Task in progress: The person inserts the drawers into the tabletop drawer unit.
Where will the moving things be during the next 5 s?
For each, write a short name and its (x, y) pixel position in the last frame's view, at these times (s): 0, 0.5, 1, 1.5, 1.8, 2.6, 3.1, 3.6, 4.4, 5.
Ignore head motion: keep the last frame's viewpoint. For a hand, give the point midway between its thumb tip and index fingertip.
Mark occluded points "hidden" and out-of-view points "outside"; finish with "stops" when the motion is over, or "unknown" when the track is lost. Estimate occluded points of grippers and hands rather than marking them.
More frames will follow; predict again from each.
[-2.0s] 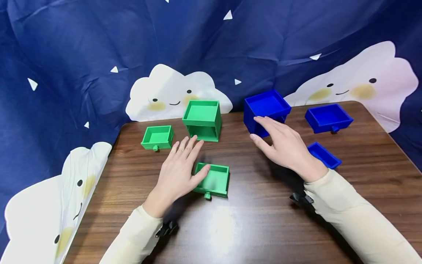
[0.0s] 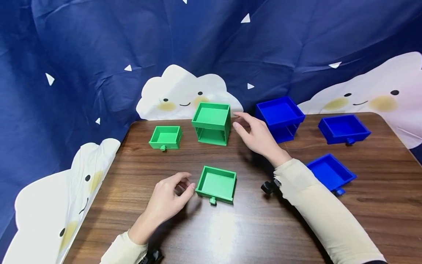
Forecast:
green drawer with knob: (217, 185) (217, 185) (217, 185) (217, 185) (217, 184) (217, 184) (214, 183) (212, 179) (208, 165) (207, 155)
left hand: (197, 181) (199, 192) (207, 200) (214, 202) (217, 204) (221, 203) (217, 199) (214, 194) (211, 179) (212, 169)
right hand: (238, 119) (235, 117) (232, 115) stops

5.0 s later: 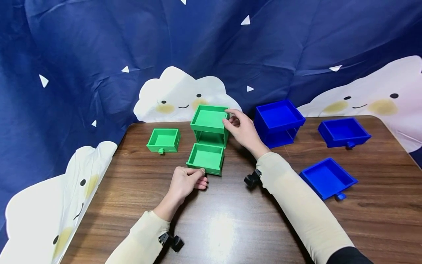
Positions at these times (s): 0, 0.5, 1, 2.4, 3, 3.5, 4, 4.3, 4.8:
green drawer with knob: (206, 158) (207, 154) (206, 151) (209, 145) (210, 143) stops
left hand: (211, 172) (211, 167) (212, 163) (215, 155) (216, 149) (216, 147) (217, 145) (215, 146) (203, 148)

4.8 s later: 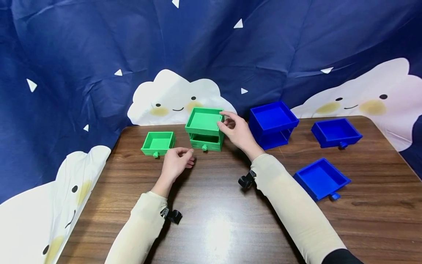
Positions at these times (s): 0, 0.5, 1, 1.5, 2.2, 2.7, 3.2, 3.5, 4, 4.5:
left hand: (198, 151) (187, 153) (177, 154) (168, 153) (162, 154) stops

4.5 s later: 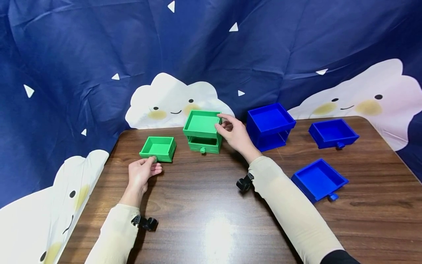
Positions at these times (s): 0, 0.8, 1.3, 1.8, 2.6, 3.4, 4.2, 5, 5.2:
green drawer with knob: (158, 149) (162, 151) (163, 151) (167, 152) (177, 153) (188, 152) (195, 151) (198, 149) (198, 148)
left hand: (162, 158) (165, 161) (167, 162) (171, 164) (180, 166) (191, 165) (199, 163) (202, 161) (203, 161)

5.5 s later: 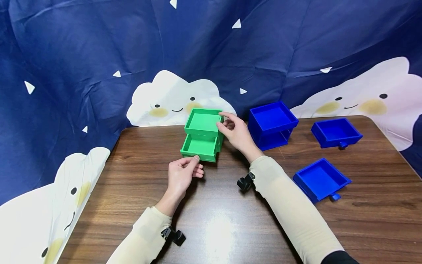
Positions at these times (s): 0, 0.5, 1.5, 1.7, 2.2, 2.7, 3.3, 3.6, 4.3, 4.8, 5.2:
green drawer with knob: (200, 146) (201, 144) (202, 139) stops
left hand: (205, 158) (206, 153) (209, 144) (210, 142) (210, 141) (211, 146) (224, 151) (232, 151) (246, 142) (254, 133) (258, 128)
right hand: (223, 119) (223, 119) (223, 119) (223, 119) (223, 119) (227, 120) (237, 133) (244, 138) (261, 143) (274, 148) (284, 153)

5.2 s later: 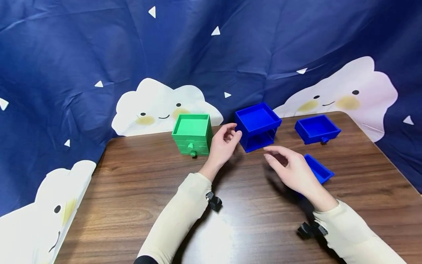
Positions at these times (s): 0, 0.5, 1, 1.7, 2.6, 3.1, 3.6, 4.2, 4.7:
blue drawer with knob: (318, 169) (318, 169) (318, 169) (318, 169) (318, 169) (318, 169) (318, 169) (309, 177) (307, 177)
left hand: (244, 129) (244, 124) (247, 119) stops
right hand: (270, 152) (283, 157) (298, 162) (318, 170) (335, 184) (334, 188) (330, 192) (324, 191) (321, 192)

